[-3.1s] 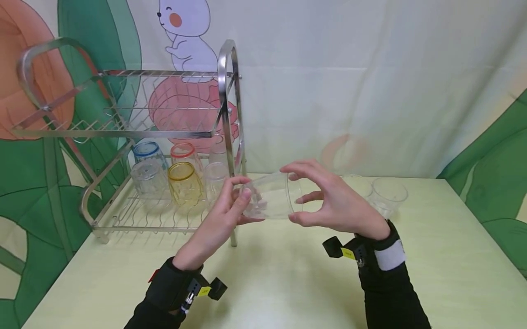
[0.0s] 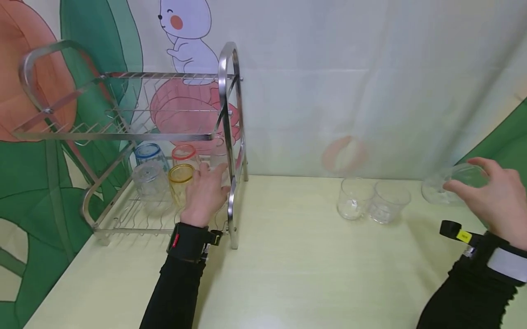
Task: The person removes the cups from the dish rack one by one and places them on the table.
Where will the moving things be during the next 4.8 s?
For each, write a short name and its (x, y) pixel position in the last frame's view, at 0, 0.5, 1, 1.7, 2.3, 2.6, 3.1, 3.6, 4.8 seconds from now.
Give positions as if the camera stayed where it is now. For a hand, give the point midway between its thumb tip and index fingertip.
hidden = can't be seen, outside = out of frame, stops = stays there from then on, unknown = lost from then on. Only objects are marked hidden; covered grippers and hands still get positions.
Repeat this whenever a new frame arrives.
clear glass cup: (451, 185) (441, 193) (425, 204) (416, 202) (418, 201) (421, 205) stops
clear glass cup: (217, 186) (217, 185) (217, 184) (217, 184) (215, 183) (213, 184) (206, 184) (193, 185) (191, 181)
left hand: (227, 175) (225, 172) (224, 171) (222, 170) (221, 169) (217, 166) (201, 165) (183, 165) (172, 165)
right hand: (432, 168) (419, 173) (400, 185) (393, 186) (396, 185) (396, 173) (387, 156) (371, 154) (299, 167)

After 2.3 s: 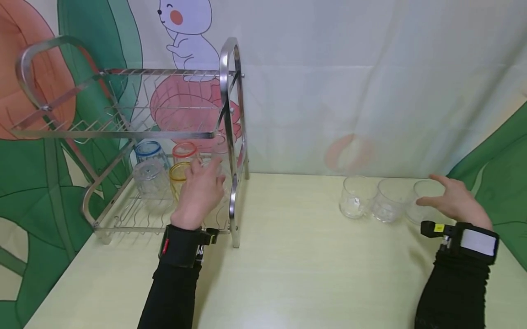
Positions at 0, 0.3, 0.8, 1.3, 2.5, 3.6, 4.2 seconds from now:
clear glass cup: (217, 182) (214, 182) (207, 182) (194, 184) (192, 179) (215, 180) (235, 178)
left hand: (222, 167) (218, 165) (202, 163) (184, 164) (172, 163) (194, 162) (212, 161)
right hand: (399, 184) (400, 171) (391, 154) (375, 152) (302, 166) (263, 175) (253, 178)

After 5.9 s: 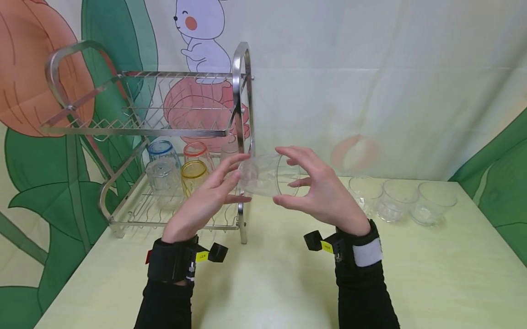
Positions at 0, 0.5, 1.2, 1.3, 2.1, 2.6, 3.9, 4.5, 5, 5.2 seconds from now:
clear glass cup: (268, 175) (278, 176) (294, 177) (297, 178) (305, 198) (321, 204) (361, 224) stops
yellow translucent cup: (196, 178) (196, 178) (196, 178) (196, 178) (196, 178) (196, 178) (204, 182) stops
left hand: (242, 164) (232, 167) (206, 162) (203, 162) (207, 166) stops
right hand: (268, 174) (275, 173) (285, 173) (287, 173) (293, 189) (305, 197) (338, 208) (339, 205) (340, 202) (340, 200)

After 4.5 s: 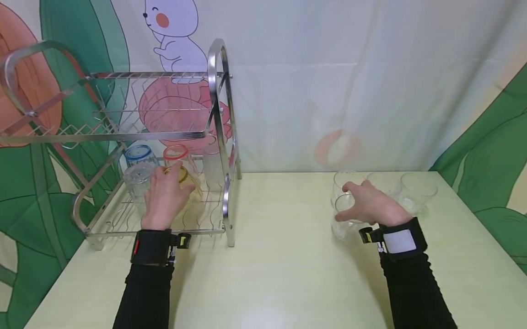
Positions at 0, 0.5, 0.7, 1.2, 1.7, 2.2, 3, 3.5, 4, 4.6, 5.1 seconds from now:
yellow translucent cup: (185, 186) (186, 183) (187, 184) (185, 182) (187, 178) (202, 183) (244, 187) (262, 186) (280, 193) (286, 196) (288, 199)
left hand: (191, 172) (191, 171) (190, 170) (182, 163) (182, 158) (190, 162) (222, 165) (238, 169) (255, 174) (260, 178) (261, 181)
right hand: (325, 200) (325, 197) (326, 195) (328, 190) (321, 188) (314, 187) (287, 190) (275, 193) (275, 191) (278, 194) (279, 195)

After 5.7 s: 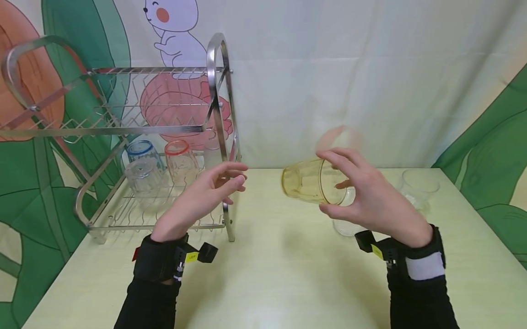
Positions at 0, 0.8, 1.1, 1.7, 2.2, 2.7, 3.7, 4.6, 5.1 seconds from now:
yellow translucent cup: (313, 182) (366, 165) (386, 169) (406, 190) (398, 206) (391, 209) (384, 214) stops
left hand: (243, 174) (202, 163) (177, 157) (165, 156) (164, 157) (163, 156) (164, 162) (162, 168) (158, 167)
right hand: (307, 178) (355, 165) (369, 165) (383, 178) (373, 191) (364, 195) (358, 199) (364, 193) (369, 178)

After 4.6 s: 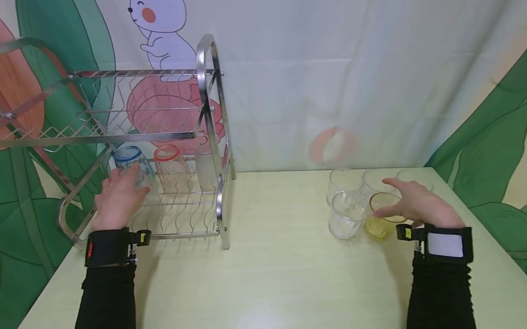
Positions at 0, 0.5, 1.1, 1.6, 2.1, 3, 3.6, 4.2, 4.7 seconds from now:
clear faceted tumbler: (137, 189) (136, 187) (142, 184) (146, 188) (158, 187) (212, 188) (233, 189) (254, 196) (260, 198)
left hand: (152, 174) (147, 174) (153, 169) (152, 167) (155, 167) (190, 167) (215, 170) (232, 177) (238, 181)
right hand: (359, 194) (364, 179) (361, 172) (351, 157) (345, 152) (301, 169) (265, 191) stops

